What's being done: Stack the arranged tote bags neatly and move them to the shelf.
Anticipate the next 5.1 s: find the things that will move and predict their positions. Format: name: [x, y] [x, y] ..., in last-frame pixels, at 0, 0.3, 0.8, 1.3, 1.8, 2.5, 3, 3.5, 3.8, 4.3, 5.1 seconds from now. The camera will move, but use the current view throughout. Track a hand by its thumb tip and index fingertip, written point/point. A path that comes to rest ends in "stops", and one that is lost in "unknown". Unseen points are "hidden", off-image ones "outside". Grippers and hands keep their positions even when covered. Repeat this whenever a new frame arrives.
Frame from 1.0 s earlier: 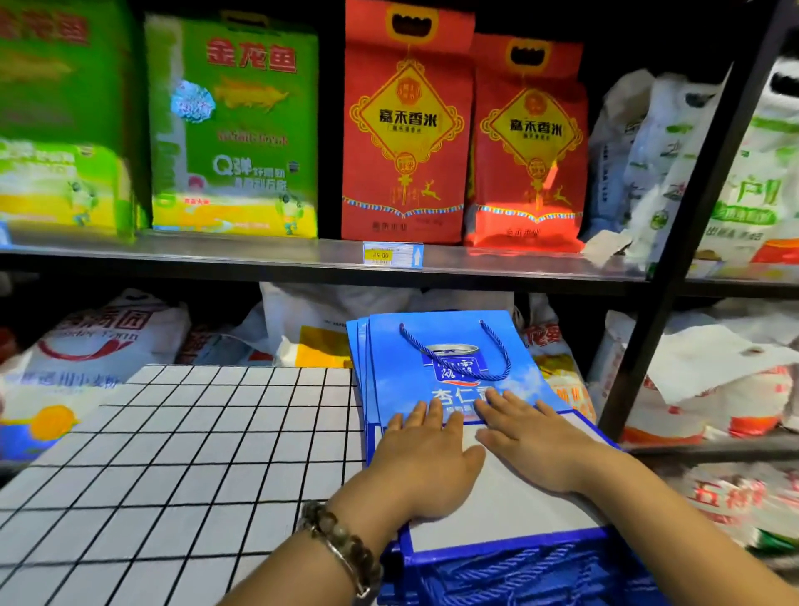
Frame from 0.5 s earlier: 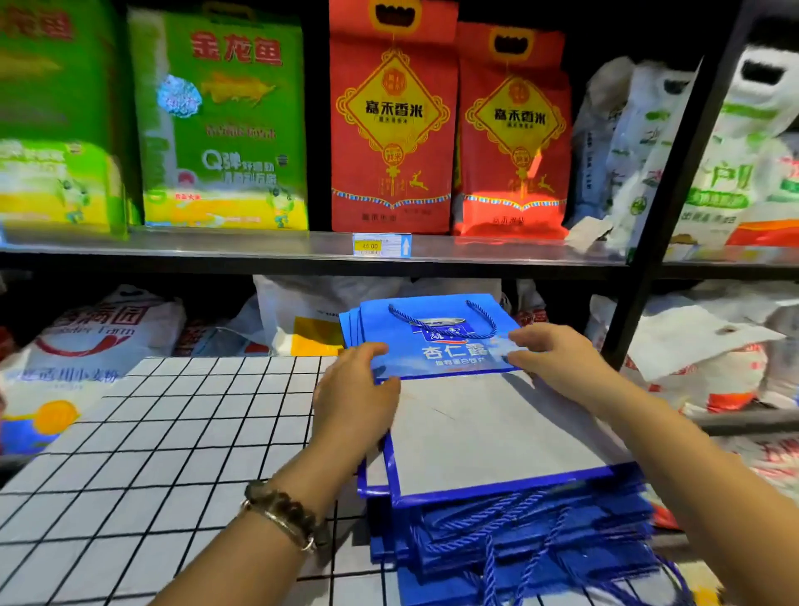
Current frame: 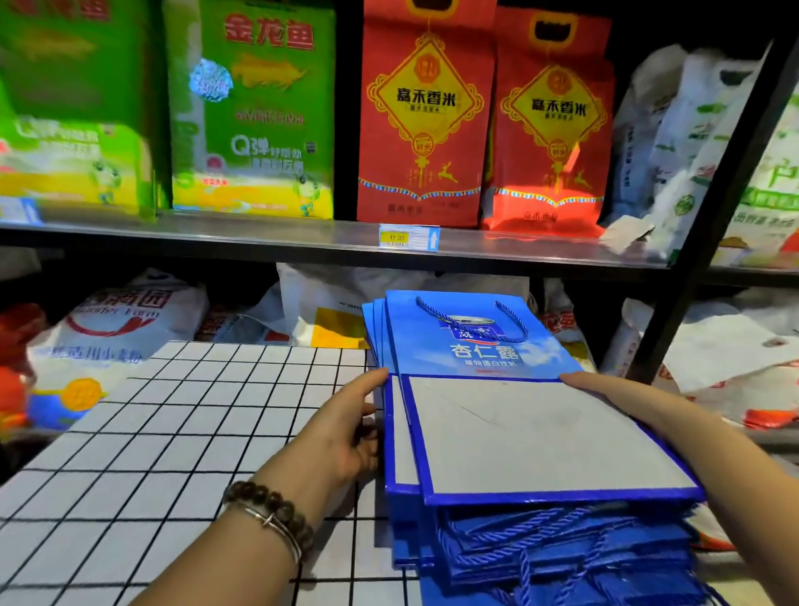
stack of blue and white tote bags: [493, 400] [481, 383] [492, 333] [497, 341] [477, 355] [357, 301] outside hidden hidden hidden outside
left hand: [403, 370]/[403, 405] [413, 361]/[416, 397] [429, 347]/[437, 372] [441, 379]/[440, 394] [412, 372]/[424, 394] [262, 364]/[260, 379] outside unknown
right hand: [556, 385]/[555, 407] [548, 381]/[551, 400] [539, 367]/[542, 401] [544, 369]/[543, 398] [532, 384]/[533, 421] [432, 344]/[442, 376] outside unknown

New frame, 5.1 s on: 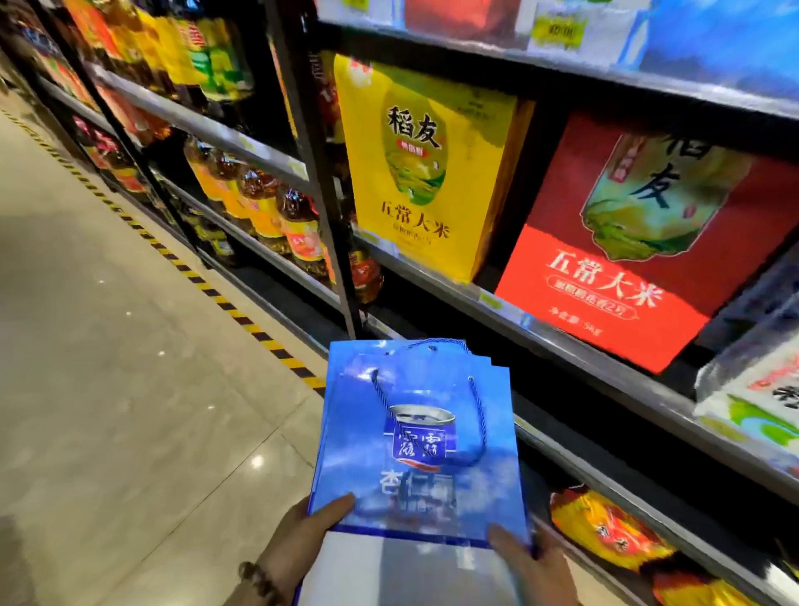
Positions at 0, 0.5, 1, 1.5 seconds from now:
stack of blue and white tote bags: [412, 531] [403, 411] [407, 390] [454, 335]
left hand: [363, 498]/[360, 499] [372, 382]/[372, 386] [382, 361]/[384, 365] [434, 302]/[425, 304]
right hand: [472, 527]/[489, 530] [447, 415]/[453, 416] [440, 399]/[444, 400] [485, 336]/[491, 344]

